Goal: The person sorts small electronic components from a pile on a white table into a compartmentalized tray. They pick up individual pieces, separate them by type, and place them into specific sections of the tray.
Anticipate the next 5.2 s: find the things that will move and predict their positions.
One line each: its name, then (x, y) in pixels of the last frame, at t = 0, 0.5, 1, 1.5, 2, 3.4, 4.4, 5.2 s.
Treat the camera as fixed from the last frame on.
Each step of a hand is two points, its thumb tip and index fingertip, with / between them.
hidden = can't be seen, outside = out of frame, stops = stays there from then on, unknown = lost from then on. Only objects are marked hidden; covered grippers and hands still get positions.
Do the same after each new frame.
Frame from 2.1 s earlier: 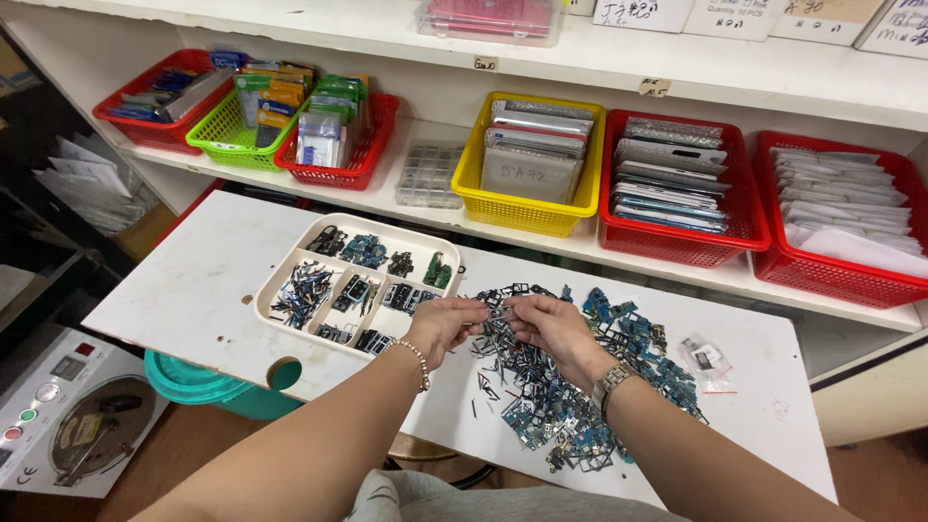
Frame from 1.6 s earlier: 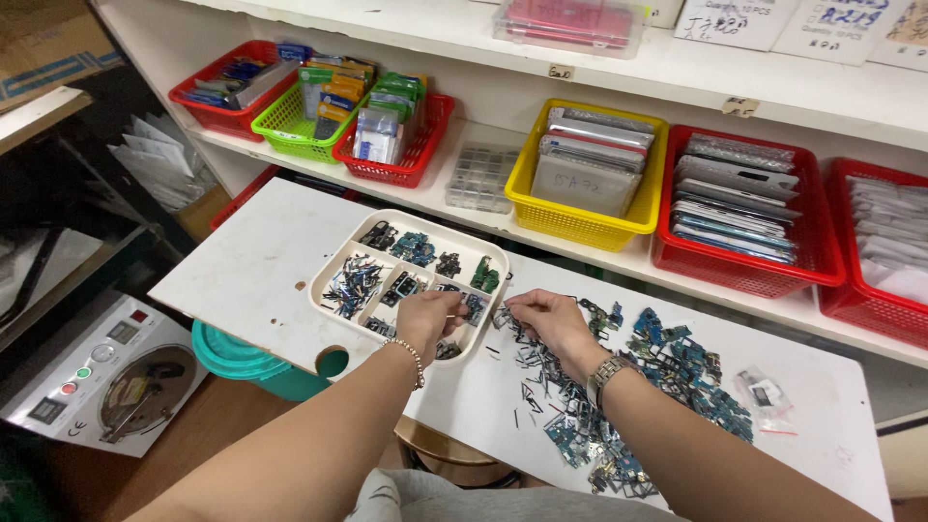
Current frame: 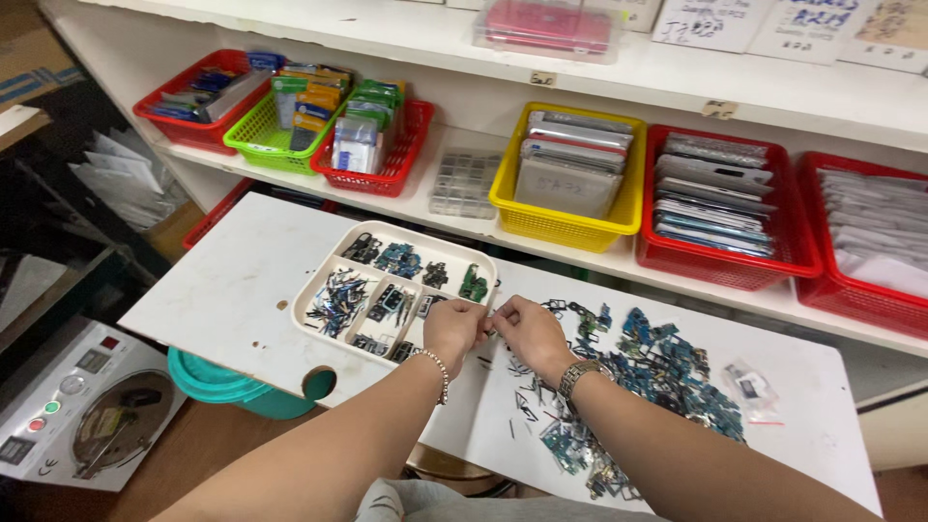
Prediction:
blue circuit board: hidden hidden hidden (638, 378) (653, 378) (587, 327) (416, 268) (405, 250)
left hand: (484, 308)/(489, 318) (544, 365)/(546, 364) (600, 381)/(595, 368) (630, 391)/(612, 379) (635, 373)/(622, 372) (578, 337)/(565, 327) (395, 271)/(391, 268) (398, 256)/(391, 255)
right hand: (499, 320)/(502, 320) (616, 364)/(617, 356) (627, 380)/(645, 377) (650, 388)/(650, 377) (669, 385)/(664, 370) (605, 326)/(596, 319) (423, 275)/(435, 268) (406, 262)/(420, 254)

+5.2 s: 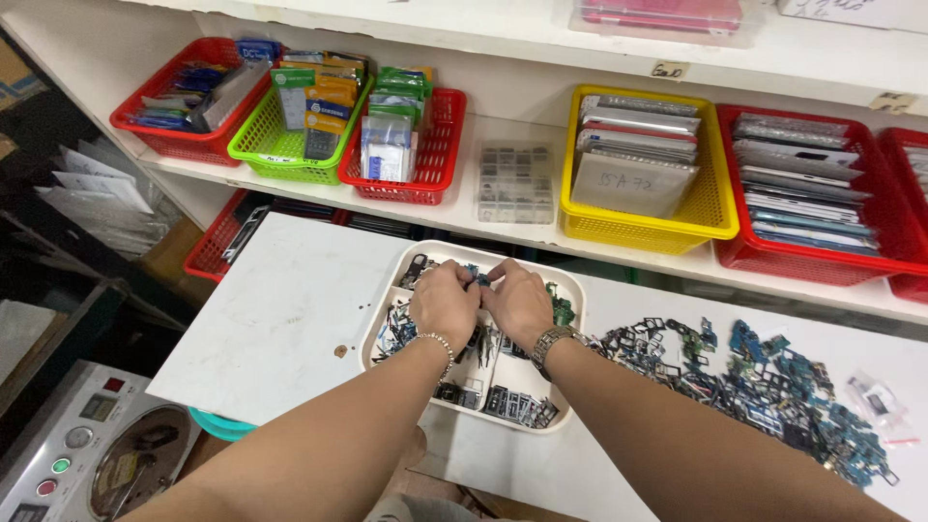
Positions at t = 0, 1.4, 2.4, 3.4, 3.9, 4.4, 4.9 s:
silver SIM tray: hidden hidden (744, 379) (705, 371) (684, 359) (624, 347) (538, 336)
left hand: (475, 287)/(465, 285) (731, 427)/(721, 403) (724, 388)/(723, 379) (692, 378)/(688, 373) (672, 368)/(667, 362) (614, 356)/(612, 348) (518, 339)/(527, 342)
right hand: (483, 292)/(494, 280) (789, 442)/(764, 429) (764, 409)/(770, 388) (732, 387)/(728, 376) (703, 383)/(696, 364) (637, 370)/(631, 358) (546, 343)/(552, 339)

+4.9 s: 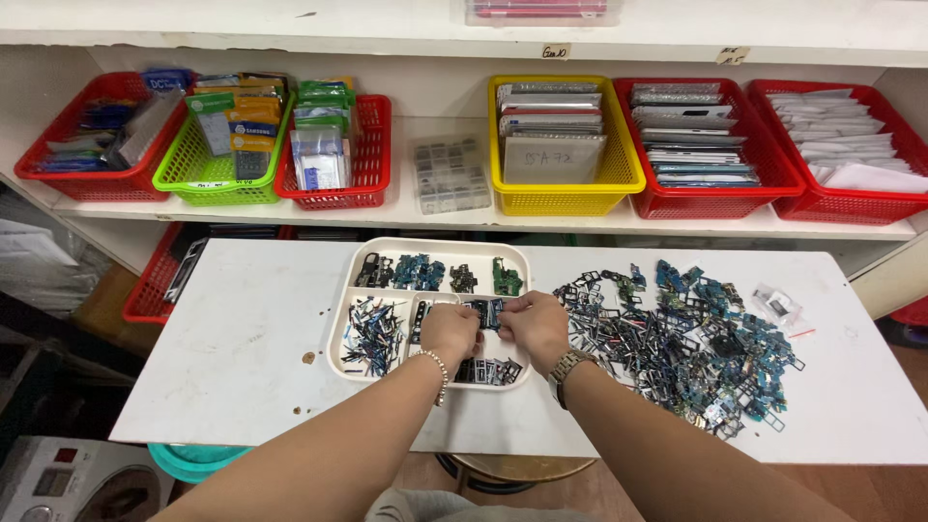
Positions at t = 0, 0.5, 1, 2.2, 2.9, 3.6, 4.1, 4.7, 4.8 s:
blue circuit board: hidden hidden hidden (707, 357) (644, 315) (545, 288) (508, 284) (454, 271) (435, 272)
left hand: (474, 318)/(483, 319) (478, 319)/(486, 325) (582, 328)/(592, 329) (686, 364)/(687, 362) (636, 313)/(632, 313) (544, 302)/(541, 297) (502, 303)/(502, 301) (446, 284)/(448, 286) (422, 280)/(426, 279)
right hand: (500, 316)/(505, 311) (492, 316)/(496, 313) (611, 329)/(612, 333) (709, 379)/(726, 353) (656, 331)/(652, 324) (561, 307)/(556, 302) (519, 296)/(515, 299) (462, 279)/(461, 286) (441, 274)/(442, 283)

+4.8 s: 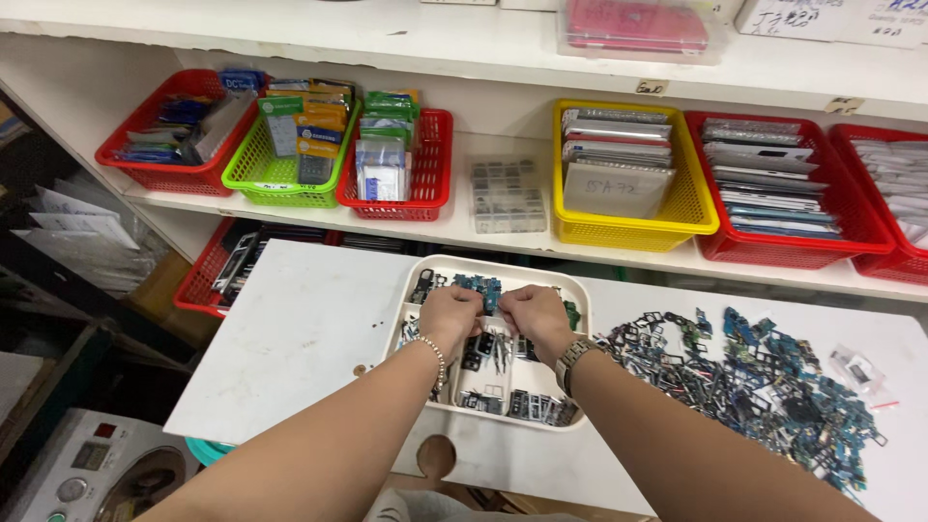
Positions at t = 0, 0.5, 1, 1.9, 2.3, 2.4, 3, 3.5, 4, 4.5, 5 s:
small black component: hidden hidden hidden (605, 357) (608, 360) (613, 354) (618, 321) (613, 335) (559, 330) (444, 315) (447, 304)
left hand: (477, 303)/(481, 302) (473, 292)/(477, 297) (550, 310)/(553, 306) (590, 336)/(589, 341) (596, 344)/(598, 354) (602, 343)/(598, 341) (612, 321)/(611, 320) (602, 327)/(603, 322) (553, 325)/(554, 330) (440, 314)/(441, 315) (444, 302)/(432, 321)
right hand: (498, 300)/(497, 308) (479, 295)/(492, 296) (561, 303)/(566, 304) (609, 373)/(608, 355) (615, 369)/(620, 357) (615, 365)/(624, 356) (629, 330)/(625, 328) (628, 328)/(620, 333) (562, 336)/(564, 337) (449, 319)/(449, 319) (456, 323)/(451, 317)

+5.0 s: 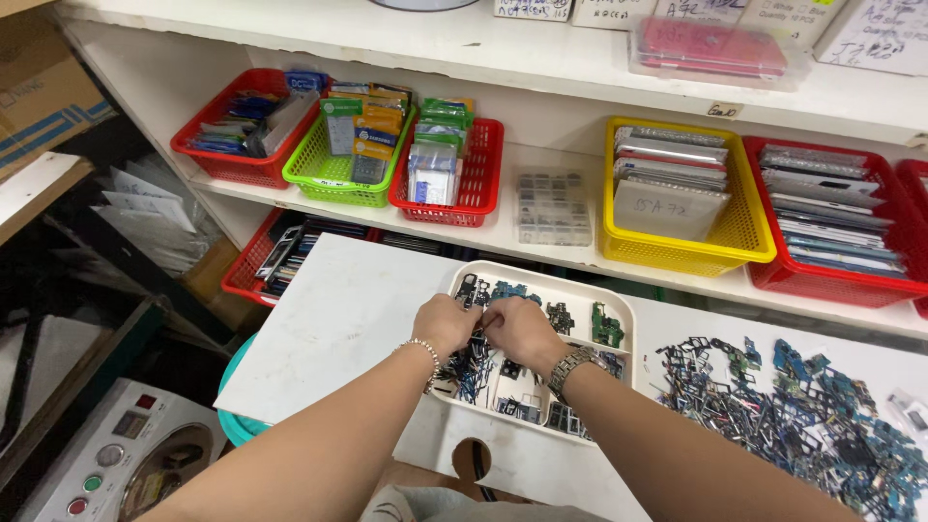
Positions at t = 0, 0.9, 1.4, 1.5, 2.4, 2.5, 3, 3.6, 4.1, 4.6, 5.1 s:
dark SIM tray: hidden hidden hidden hidden (677, 385) (670, 376) (688, 377) (592, 366) (508, 400) stops
left hand: (480, 310)/(466, 328) (675, 382)/(676, 376) (675, 384)/(679, 385) (678, 390)/(683, 391) (660, 371)/(658, 373) (651, 369)/(649, 372) (672, 373)/(673, 378) (583, 366)/(581, 370) (490, 395)/(499, 392) (499, 390)/(505, 389) (501, 386)/(510, 388)
right hand: (490, 331)/(486, 325) (733, 412)/(728, 402) (713, 417)/(716, 405) (714, 413)/(718, 405) (700, 398)/(699, 384) (694, 398)/(695, 388) (711, 376)/(698, 372) (608, 369)/(604, 368) (524, 407)/(528, 402) (541, 381)/(531, 383) (541, 380)/(528, 392)

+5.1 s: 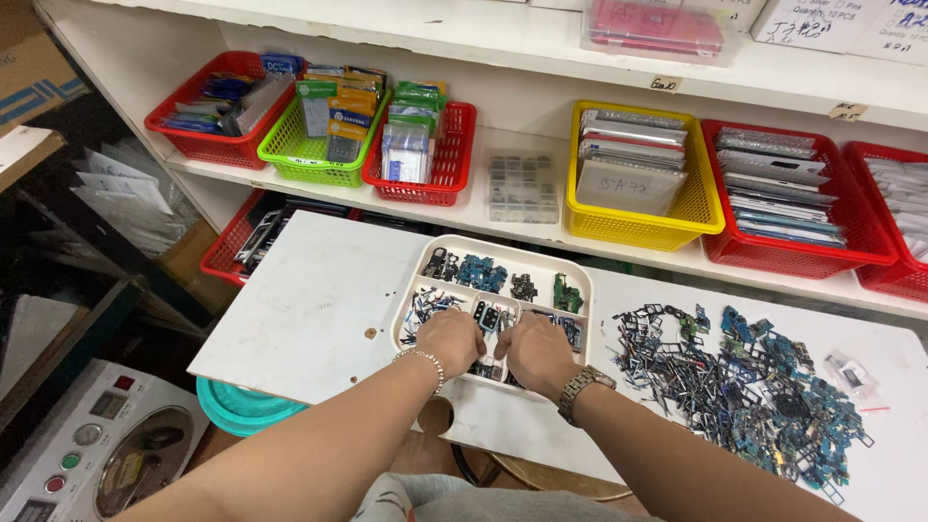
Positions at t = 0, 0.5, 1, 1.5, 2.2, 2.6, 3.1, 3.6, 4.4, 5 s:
thin black SIM tray frame: hidden hidden hidden hidden (665, 345) (600, 322) (551, 331) (571, 330) hidden hidden
left hand: (475, 354)/(483, 355) (552, 330)/(553, 327) (651, 374)/(651, 370) (639, 365)/(638, 359) (654, 341)/(652, 342) (595, 331)/(592, 333) (537, 356)/(537, 324) (565, 336)/(570, 319) (639, 357)/(636, 351) (636, 350)/(634, 346)
right hand: (512, 346)/(500, 359) (569, 337)/(558, 332) (718, 399)/(718, 387) (684, 355)/(679, 343) (677, 353)/(676, 350) (608, 334)/(613, 331) (560, 335)/(570, 330) (574, 325)/(581, 321) (667, 338)/(653, 312) (680, 353)/(682, 336)

